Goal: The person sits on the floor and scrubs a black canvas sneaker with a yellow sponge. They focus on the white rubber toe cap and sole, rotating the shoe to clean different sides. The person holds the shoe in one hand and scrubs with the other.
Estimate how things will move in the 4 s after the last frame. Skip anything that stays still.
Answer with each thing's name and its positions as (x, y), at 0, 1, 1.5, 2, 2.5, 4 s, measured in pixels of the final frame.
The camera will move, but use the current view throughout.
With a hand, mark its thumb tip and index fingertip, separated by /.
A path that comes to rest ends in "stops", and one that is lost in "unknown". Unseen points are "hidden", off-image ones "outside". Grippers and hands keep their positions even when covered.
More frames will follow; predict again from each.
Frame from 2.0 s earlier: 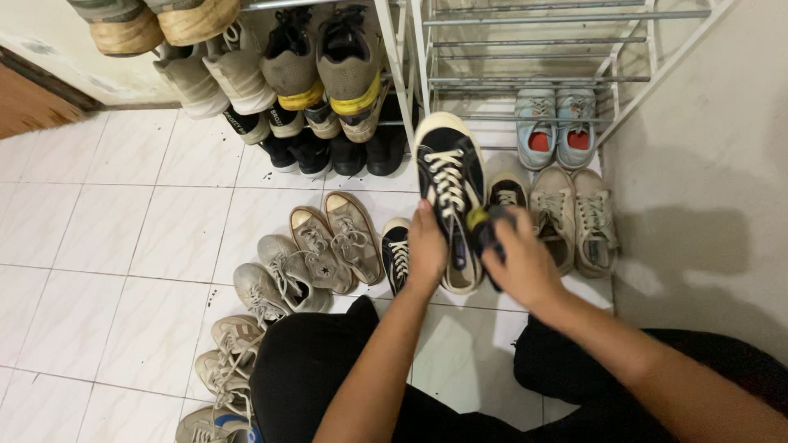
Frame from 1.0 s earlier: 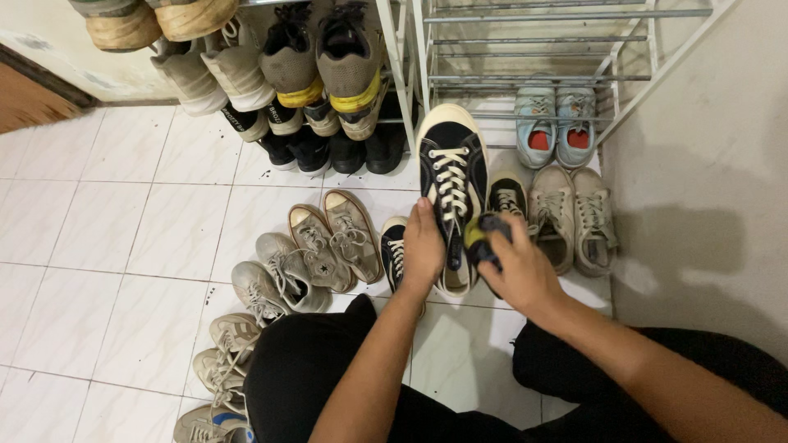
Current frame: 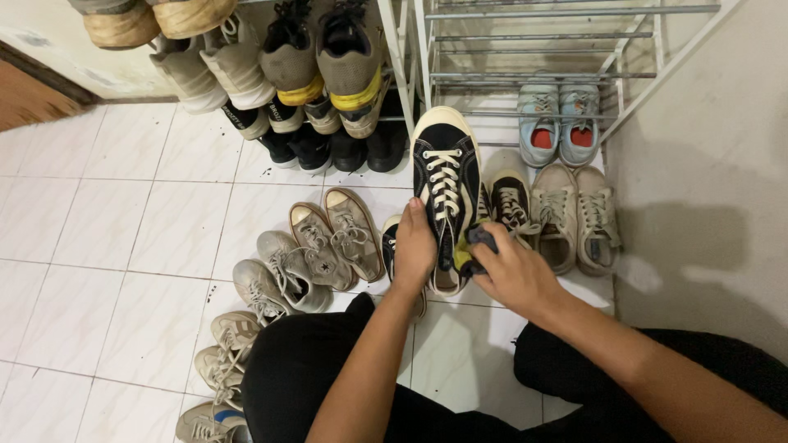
black canvas sneaker with white stripe: (446, 194) (451, 199) (465, 206) (462, 206) (443, 197) (466, 213)
yellow and grey sponge cloth: (472, 249) (483, 235) (501, 203) (496, 208) (473, 247) (497, 203)
left hand: (412, 199)/(429, 203) (414, 202)/(423, 205) (427, 203)/(458, 211) (424, 201)/(453, 216) (406, 197)/(431, 207) (433, 207)/(444, 214)
right hand: (478, 274)/(476, 247) (484, 251)/(473, 231) (502, 238)/(502, 206) (507, 220)/(485, 201) (484, 275)/(462, 249) (494, 244)/(491, 211)

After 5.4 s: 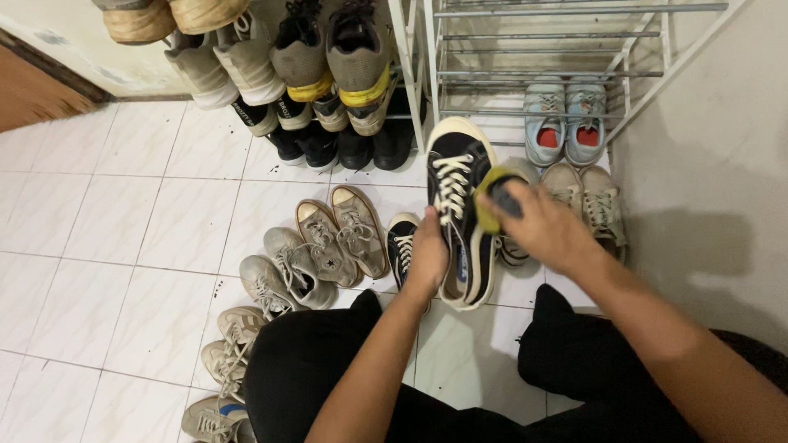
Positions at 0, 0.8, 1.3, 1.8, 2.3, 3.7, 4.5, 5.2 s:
black canvas sneaker with white stripe: (463, 209) (443, 200) (472, 212) (443, 198) (472, 210) (436, 186) (444, 186) (508, 231)
yellow and grey sponge cloth: (496, 198) (476, 235) (509, 187) (480, 232) (510, 190) (490, 252) (482, 246) (554, 154)
left hand: (427, 207)/(453, 218) (410, 203)/(434, 203) (443, 213)/(448, 222) (412, 199)/(427, 200) (438, 207)/(446, 217) (404, 193)/(431, 193) (412, 191)/(433, 195) (490, 220)/(477, 221)
right hand: (519, 220)/(477, 199) (491, 248)/(454, 236) (511, 225)/(497, 178) (502, 248)/(466, 231) (510, 232)/(499, 188) (506, 278)/(491, 259) (494, 283)/(470, 253) (560, 193)/(524, 157)

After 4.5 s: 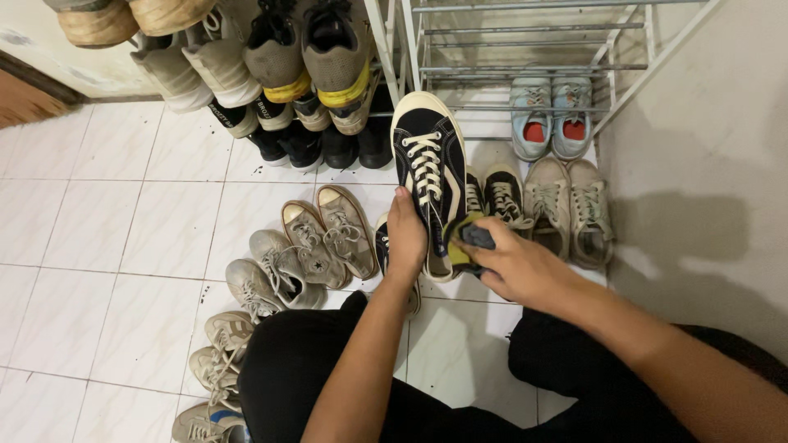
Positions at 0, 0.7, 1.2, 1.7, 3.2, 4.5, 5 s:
black canvas sneaker with white stripe: (431, 181) (496, 225) (471, 203) (434, 189) (447, 175) (444, 192) (438, 194)
yellow and grey sponge cloth: (470, 241) (539, 145) (513, 170) (497, 202) (486, 222) (478, 232) (477, 227)
left hand: (398, 187)/(420, 191) (477, 215)/(465, 215) (442, 202)/(443, 214) (408, 196)/(416, 201) (426, 198)/(430, 193) (405, 192)/(420, 194) (401, 195)/(420, 200)
right hand: (484, 277)/(459, 248) (547, 184)/(509, 150) (515, 207)/(499, 179) (503, 210)/(494, 181) (486, 247)/(479, 213) (499, 226)/(457, 224) (487, 256)/(461, 213)

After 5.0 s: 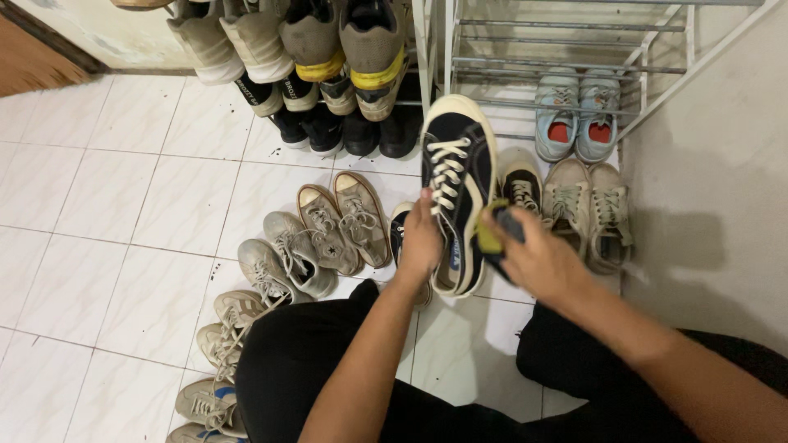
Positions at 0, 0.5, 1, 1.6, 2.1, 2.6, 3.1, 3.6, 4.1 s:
black canvas sneaker with white stripe: (458, 192) (467, 196) (460, 193) (488, 211) (435, 184) (496, 235) (498, 211) (460, 189) (461, 170)
yellow and grey sponge cloth: (497, 229) (531, 189) (488, 236) (547, 174) (477, 273) (561, 174) (592, 198) (524, 279) (575, 210)
left hand: (422, 191)/(438, 197) (430, 192)/(440, 197) (428, 190)/(440, 200) (462, 213)/(461, 221) (410, 193)/(416, 199) (477, 235)/(461, 230) (386, 177)/(376, 156) (483, 203)/(467, 184) (459, 173)/(449, 157)
right hand: (503, 259)/(483, 213) (539, 220)/(520, 186) (496, 269)/(481, 230) (552, 189)/(552, 154) (489, 293)/(485, 269) (532, 203)/(557, 161) (562, 188)/(569, 174) (545, 217)/(521, 213) (587, 173)/(579, 156)

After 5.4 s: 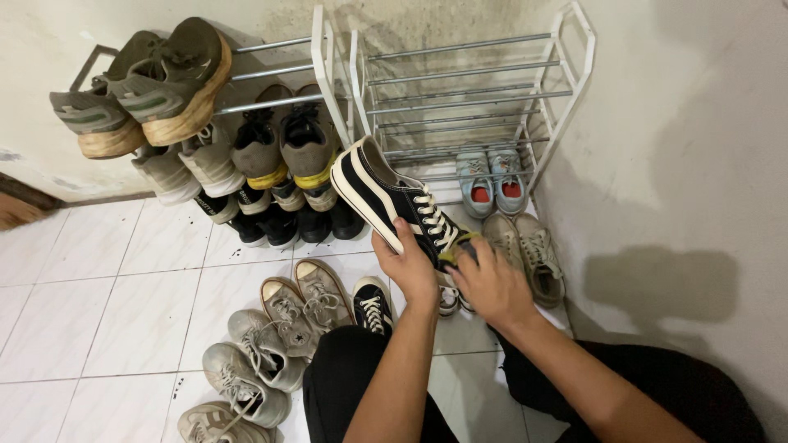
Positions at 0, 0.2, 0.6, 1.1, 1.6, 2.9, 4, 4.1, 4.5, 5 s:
black canvas sneaker with white stripe: (396, 207) (390, 213) (416, 214) (412, 214) (394, 207) (406, 216) (409, 213) (400, 217) stops
yellow and grey sponge cloth: (461, 251) (455, 264) (485, 229) (487, 228) (451, 261) (494, 237) (486, 234) (459, 253) (453, 269) (476, 239)
right hand: (451, 273)/(458, 251) (444, 297)/(443, 269) (482, 234)/(493, 222) (476, 231)/(483, 217) (446, 284)/(448, 258) (489, 232)/(496, 219) (479, 230)/(487, 215) (453, 273)/(454, 257) (444, 297)/(431, 279) (481, 256)/(471, 238)

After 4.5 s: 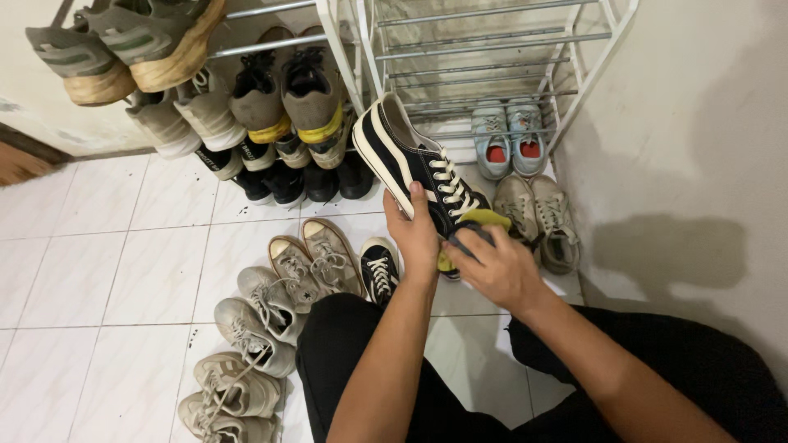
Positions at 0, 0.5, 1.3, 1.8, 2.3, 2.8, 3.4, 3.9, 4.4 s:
black canvas sneaker with white stripe: (417, 178) (418, 180) (411, 180) (404, 178) (407, 184) (399, 181) (409, 186) stops
yellow and grey sponge cloth: (472, 236) (496, 205) (482, 238) (464, 237) (492, 225) (470, 239) (497, 218) (457, 245) (473, 219)
left hand: (415, 185)/(408, 176) (405, 181)/(403, 170) (400, 184)/(397, 176) (402, 189)/(396, 179) (397, 188)/(392, 180) (395, 190)/(392, 184) (400, 190)/(394, 180) stops
right hand: (460, 266)/(448, 247) (501, 224)/(492, 205) (472, 242)/(468, 224) (464, 256)/(464, 236) (489, 222)/(496, 203) (471, 256)/(465, 230) (492, 219)/(507, 188) (459, 266)/(456, 238) (476, 250)/(467, 214)

